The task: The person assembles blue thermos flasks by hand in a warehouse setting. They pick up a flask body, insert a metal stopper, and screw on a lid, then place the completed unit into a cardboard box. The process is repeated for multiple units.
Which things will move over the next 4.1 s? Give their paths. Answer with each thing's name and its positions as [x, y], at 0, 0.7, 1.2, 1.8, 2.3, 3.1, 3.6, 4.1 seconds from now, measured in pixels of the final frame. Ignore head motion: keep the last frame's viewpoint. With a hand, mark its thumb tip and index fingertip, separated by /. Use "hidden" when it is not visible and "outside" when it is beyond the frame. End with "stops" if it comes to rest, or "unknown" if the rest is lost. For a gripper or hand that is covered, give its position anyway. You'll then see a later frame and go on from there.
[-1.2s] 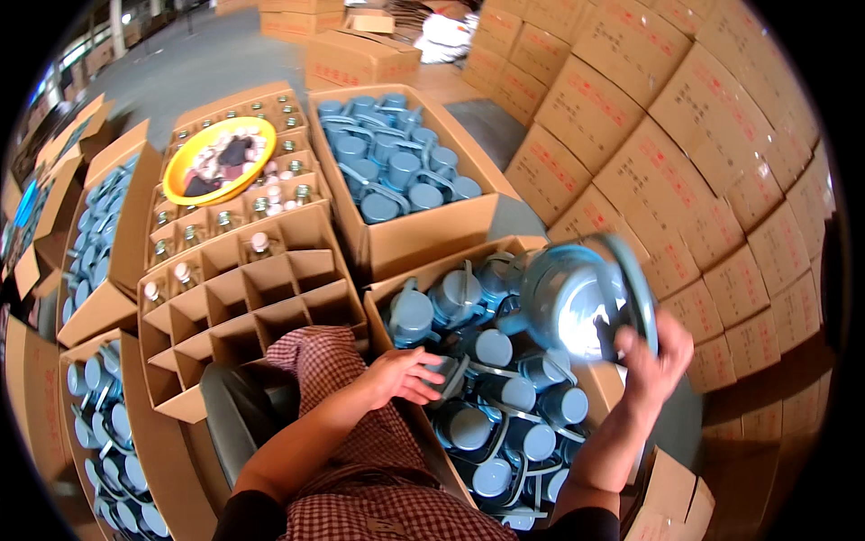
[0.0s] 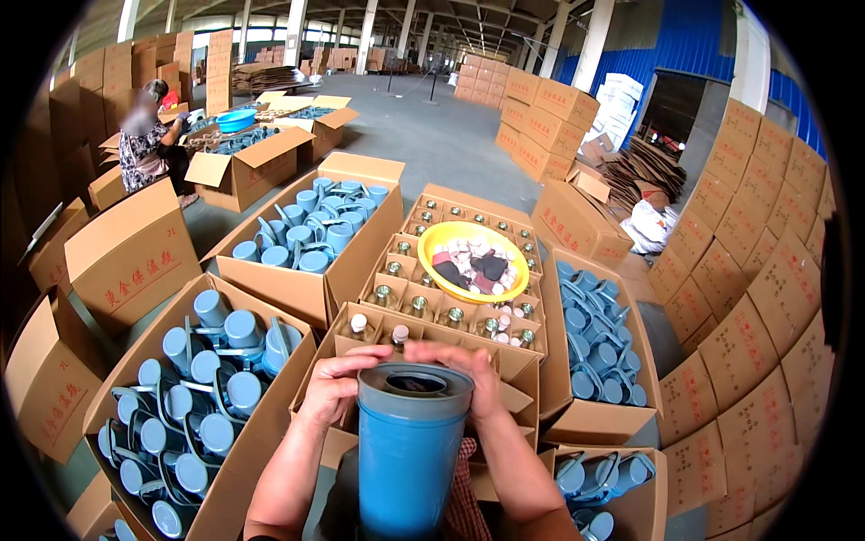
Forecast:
blue plastic thermos body: [408, 463] [433, 460] [433, 460] [433, 460] [433, 460] [433, 460] [446, 482] [441, 487]
round grey screw-on cap: [415, 385] [392, 342] [393, 345] [354, 308] [409, 324] [479, 359] [509, 398] [501, 399]
silvered glass thermos liner: hidden hidden [477, 335] [486, 297] [499, 408] [497, 412] hidden hidden
left hand: [359, 387]/[374, 360] [362, 319]/[378, 320] [397, 357]/[418, 363] [415, 274]/[452, 277] [418, 318]/[448, 319] [468, 400]/[448, 338] [488, 438]/[498, 405] [480, 459]/[488, 399]
right hand: [490, 348]/[418, 355] [474, 371]/[474, 357] [481, 336]/[485, 310] [578, 267]/[560, 227] [502, 407]/[480, 387] [565, 341]/[546, 337] [574, 378]/[555, 393] [536, 425]/[540, 411]

